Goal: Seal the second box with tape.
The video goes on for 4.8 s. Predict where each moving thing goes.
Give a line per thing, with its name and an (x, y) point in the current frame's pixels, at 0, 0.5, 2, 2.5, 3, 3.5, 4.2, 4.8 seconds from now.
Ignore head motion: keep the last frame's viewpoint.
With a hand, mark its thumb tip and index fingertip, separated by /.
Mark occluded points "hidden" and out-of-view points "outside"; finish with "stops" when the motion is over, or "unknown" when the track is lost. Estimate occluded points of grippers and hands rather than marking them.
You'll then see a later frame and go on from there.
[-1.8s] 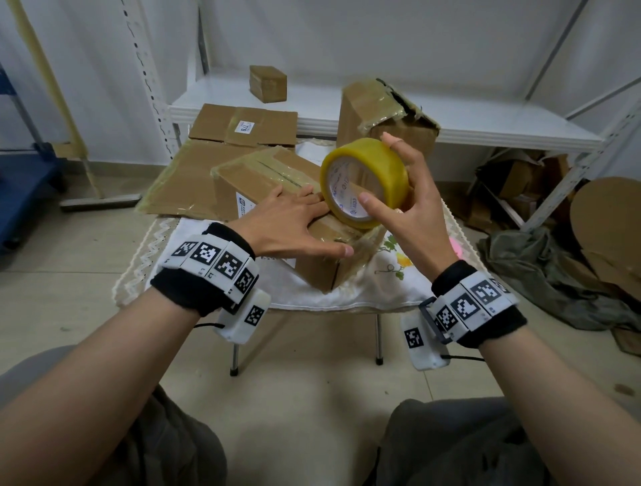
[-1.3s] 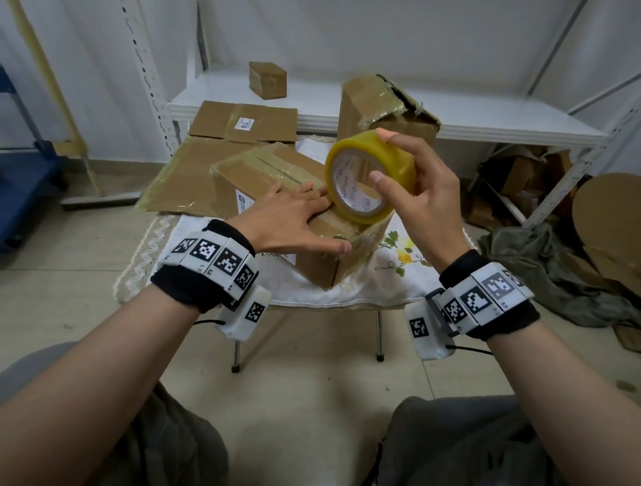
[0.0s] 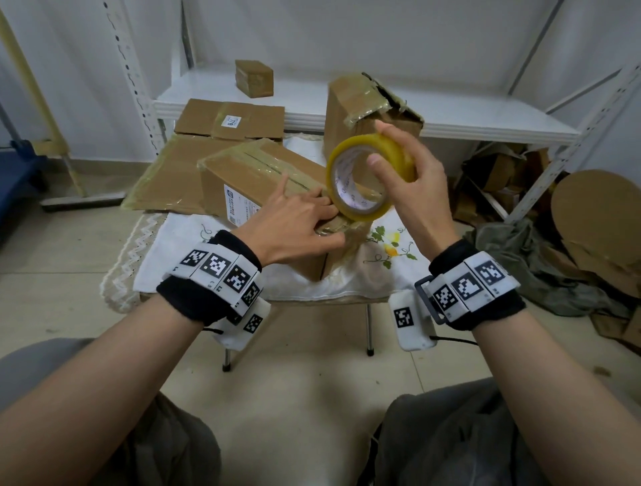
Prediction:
yellow tape roll: (369, 177) (384, 185) (389, 199) (379, 197) (369, 209) stops
long cardboard box with shipping label: (280, 202) (278, 202) (266, 187) (251, 187) stops
small pink cutter: (432, 236) (432, 236) (432, 236) (432, 236) (432, 236) (429, 238) (388, 159) (372, 161)
left hand: (350, 234)/(338, 226) (347, 231)/(341, 208) (312, 234)/(323, 163) (327, 220)/(311, 168) (333, 216)/(310, 172) (332, 216)/(310, 171) (336, 215)/(310, 172) (336, 213)/(308, 173)
right hand: (371, 157)/(379, 125) (400, 191)/(390, 135) (400, 214)/(384, 180) (389, 210)/(395, 192) (392, 233)/(390, 206) (433, 246)/(432, 242) (396, 160)/(369, 153) (371, 165)/(361, 156)

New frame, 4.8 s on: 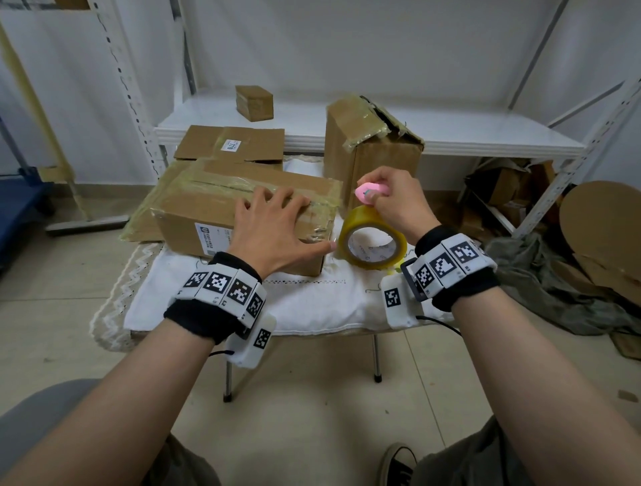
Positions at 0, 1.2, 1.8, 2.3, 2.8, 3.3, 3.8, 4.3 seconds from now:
yellow tape roll: (372, 238) (372, 238) (372, 238) (372, 238) (370, 241) (378, 240) (391, 217) (370, 225)
small pink cutter: (371, 192) (353, 201) (355, 206) (384, 234) (408, 257) stops
left hand: (336, 242)/(306, 200) (336, 245)/(305, 202) (336, 246)/(305, 202) (349, 230)/(305, 207) (356, 199)/(315, 183) (342, 204)/(318, 189) (343, 200)/(317, 189) (346, 208)/(318, 189)
right hand: (371, 190)/(361, 182) (364, 195)/(356, 200) (361, 197)/(353, 206) (413, 240)/(409, 241) (357, 202)/(363, 217) (366, 208)/(366, 222) (389, 182)/(387, 195) (355, 218)/(371, 220)

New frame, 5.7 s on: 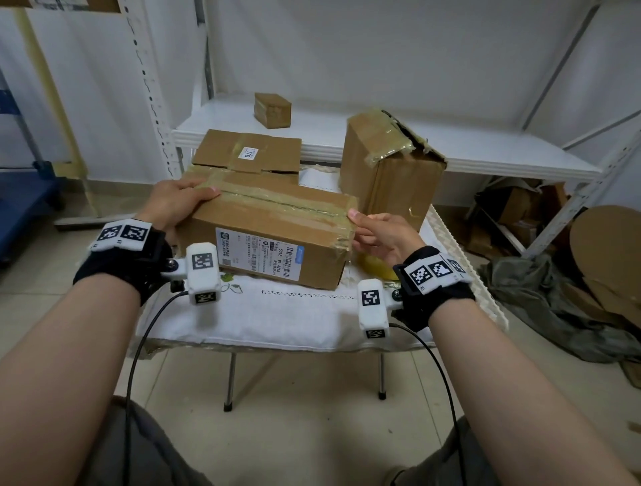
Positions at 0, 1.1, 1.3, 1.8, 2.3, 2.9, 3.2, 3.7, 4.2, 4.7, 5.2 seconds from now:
long cardboard box with shipping label: (268, 228) (269, 166) (270, 164) (283, 216) (288, 217) (287, 216) (288, 211) (298, 192) (299, 212) (295, 192) (306, 163)
left hand: (223, 188)/(213, 183) (196, 152)/(189, 128) (194, 121)/(231, 141) (282, 215)/(239, 180) (302, 245)/(273, 185) (253, 187)/(239, 154) (247, 175)/(243, 159) (259, 127)/(274, 139) (271, 185)/(271, 217) (254, 161)/(275, 198) (243, 159)/(261, 189)
right hand: (347, 211)/(361, 218) (351, 162)/(341, 153) (312, 183)/(323, 145) (297, 258)/(287, 216) (314, 213)/(317, 216) (309, 199)/(322, 187) (327, 197)/(324, 180) (356, 167)/(350, 185) (305, 228)/(330, 214) (341, 178)/(321, 208) (366, 163)/(340, 186)

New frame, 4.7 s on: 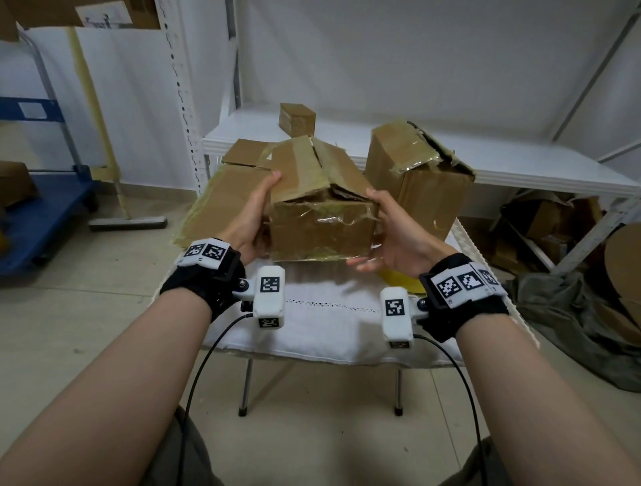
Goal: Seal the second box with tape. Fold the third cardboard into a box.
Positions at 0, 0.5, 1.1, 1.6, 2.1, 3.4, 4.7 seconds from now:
long cardboard box with shipping label: (320, 202) (330, 174) (342, 198) (357, 198) (355, 191) (408, 196) (356, 204)
tall cardboard box with taped flaps: (420, 180) (420, 180) (420, 180) (420, 180) (422, 171) (489, 188) (441, 192)
large foldable carton with 7719 sticker: (232, 194) (232, 194) (232, 194) (232, 194) (232, 194) (232, 194) (251, 197)
left hand: (282, 171)/(300, 207) (272, 169)/(286, 198) (321, 175)/(317, 202) (337, 197)/(330, 214) (332, 191)/(328, 209) (367, 193)/(337, 198) (223, 214)/(227, 220)
right hand: (367, 190)/(345, 219) (393, 176)/(365, 197) (376, 191)/(372, 213) (415, 181)/(492, 167) (403, 181)/(456, 171) (443, 189)/(494, 169) (313, 237)/(314, 235)

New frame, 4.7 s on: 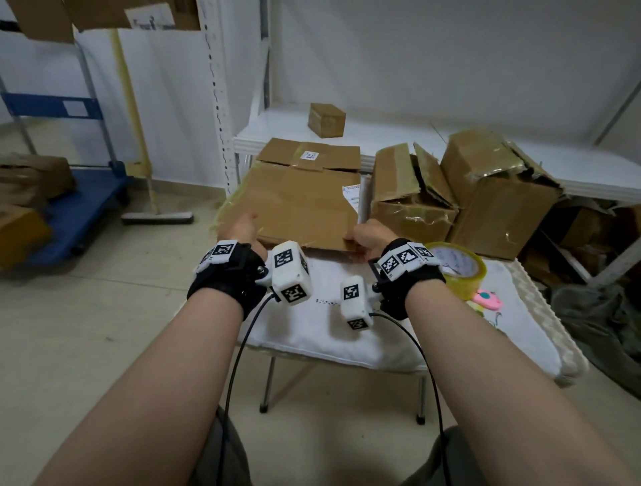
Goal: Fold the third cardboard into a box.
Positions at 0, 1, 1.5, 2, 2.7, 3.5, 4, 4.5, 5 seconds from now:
large foldable carton with 7719 sticker: (298, 197) (341, 111) (365, 132) (347, 144) (318, 186) (330, 197) (331, 195) (311, 153) (329, 141)
left hand: (258, 213)/(261, 219) (268, 192)/(261, 179) (246, 178)/(243, 167) (239, 151)/(227, 156) (241, 134)/(210, 132) (249, 134)/(251, 144) (240, 138)/(254, 144) (190, 127)/(206, 124) (209, 134)/(230, 134)
right hand: (345, 238)/(346, 236) (455, 118)/(443, 124) (533, 127)/(580, 137) (489, 160)/(518, 156) (430, 215)/(447, 153) (442, 162)/(415, 158) (466, 140)/(448, 142) (450, 173)/(426, 190) (437, 176)/(438, 184)

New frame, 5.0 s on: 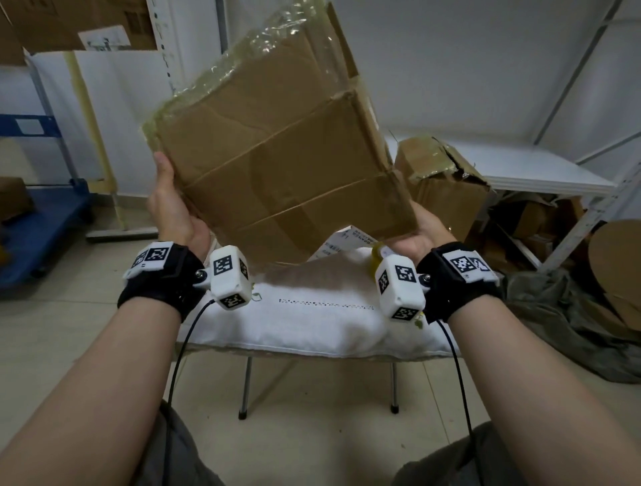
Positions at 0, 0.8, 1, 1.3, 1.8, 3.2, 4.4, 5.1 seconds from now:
large foldable carton with 7719 sticker: (282, 152) (273, 158) (277, 165) (276, 162) (259, 157) (265, 144) (280, 219) (274, 248)
left hand: (164, 152)/(186, 151) (111, 160)/(148, 174) (173, 173)/(219, 176) (182, 163)/(225, 176) (167, 162)/(211, 176) (194, 168)/(231, 191) (206, 190)/(229, 205) (202, 228)/(206, 246)
right hand: (370, 181)/(374, 187) (370, 162)/(364, 186) (365, 163)/(355, 174) (375, 145)/(346, 172) (376, 159)/(345, 166) (366, 179)/(373, 165) (350, 200)/(348, 223) (343, 226)/(345, 238)

